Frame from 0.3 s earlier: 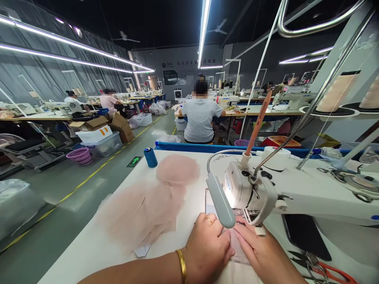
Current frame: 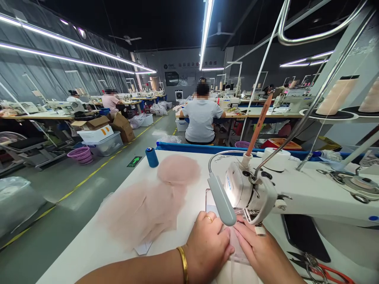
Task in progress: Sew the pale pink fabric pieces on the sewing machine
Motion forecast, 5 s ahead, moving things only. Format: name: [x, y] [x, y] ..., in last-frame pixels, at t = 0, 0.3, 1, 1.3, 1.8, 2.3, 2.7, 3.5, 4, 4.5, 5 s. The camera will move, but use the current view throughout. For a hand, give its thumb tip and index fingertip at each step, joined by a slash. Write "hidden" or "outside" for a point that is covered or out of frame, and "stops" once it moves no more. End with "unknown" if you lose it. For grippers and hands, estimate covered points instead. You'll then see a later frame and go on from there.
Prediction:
pale pink sheer fabric piece: [236, 251] [234, 250] [236, 229] [236, 228] [233, 242] [230, 240] [231, 230] [228, 235] [230, 235] [228, 231] [227, 226]
left hand: [233, 247]/[226, 240] [233, 257]/[221, 242] unknown
right hand: [239, 231]/[228, 219] [242, 239]/[231, 225] [246, 233]/[245, 247] [245, 230]/[241, 238] [240, 252]/[246, 267] [240, 245]/[232, 242] [240, 231]/[232, 233] [244, 244]/[230, 240] [244, 245]/[231, 240] [242, 237]/[230, 227] [241, 235]/[230, 219]

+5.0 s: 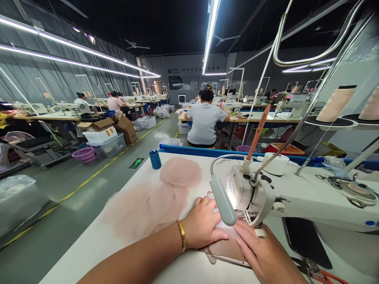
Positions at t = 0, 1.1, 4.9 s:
pale pink sheer fabric piece: [229, 229] [231, 242] [237, 234]
left hand: [229, 240]/[221, 217] [225, 249]/[219, 248] unknown
right hand: [242, 238]/[231, 222] [247, 247]/[232, 243] [256, 271]/[251, 260]

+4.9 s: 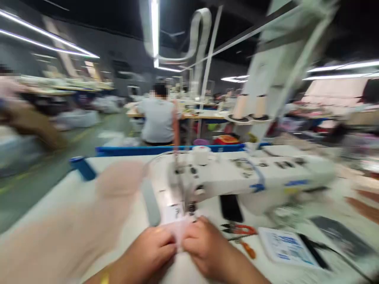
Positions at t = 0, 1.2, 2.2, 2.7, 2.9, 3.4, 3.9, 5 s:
pale pink sheer fabric piece: [179, 233] [172, 245] [172, 227] [163, 227] [156, 283] [154, 267] [168, 260] [167, 264]
right hand: [193, 261]/[189, 253] [187, 244]/[173, 252] [192, 230]/[175, 223] [187, 237]/[170, 234] [173, 264]/[151, 260] [167, 281]/outside [177, 243]/[174, 248] [175, 244]/[174, 254]

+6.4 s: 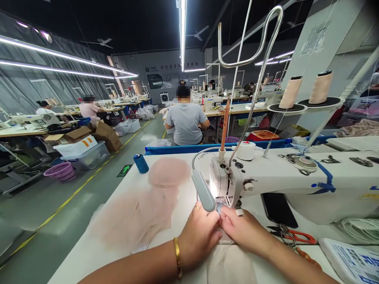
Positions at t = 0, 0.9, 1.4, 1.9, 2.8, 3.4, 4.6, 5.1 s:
pale pink sheer fabric piece: [226, 252] [225, 237] [225, 234] [222, 229] [226, 215] [222, 211] [222, 227] [221, 226]
left hand: [215, 230]/[216, 230] [223, 240]/[217, 229] [227, 242]/[218, 227] [216, 231]/[221, 224] [215, 212]/[214, 217] [214, 213]/[216, 217] [213, 228]/[211, 233] [212, 227]/[209, 233]
right hand: [224, 219]/[227, 227] [231, 223]/[217, 219] [229, 218]/[217, 212] [229, 251]/[222, 233] [241, 214]/[234, 214] [237, 215]/[226, 212] [229, 244]/[227, 237] [229, 237]/[224, 232]

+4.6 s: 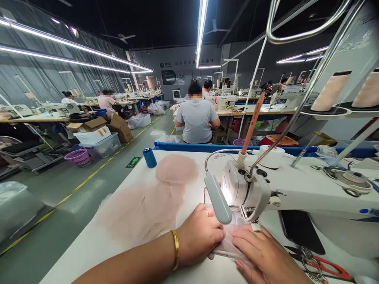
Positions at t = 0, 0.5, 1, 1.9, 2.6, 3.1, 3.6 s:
pale pink sheer fabric piece: [231, 237] [229, 235] [227, 232] [225, 237] [227, 237] [228, 237] [223, 219]
right hand: [238, 257]/[236, 249] [239, 250]/[233, 243] [237, 243]/[228, 229] [241, 247]/[228, 231] [247, 247]/[230, 239] [245, 244]/[229, 233] [238, 233]/[227, 218]

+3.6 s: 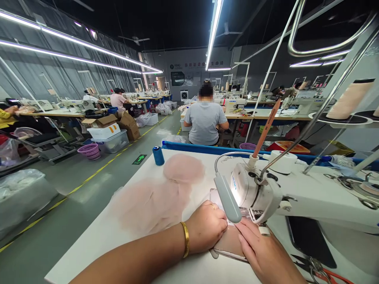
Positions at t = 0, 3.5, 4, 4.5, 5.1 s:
pale pink sheer fabric piece: [152, 205] [152, 205] [156, 217] [199, 266] [207, 256]
left hand: [227, 228]/[220, 231] [168, 200]/[164, 195] [159, 215]/[157, 220] [193, 220]/[198, 223] [187, 242]/[187, 244]

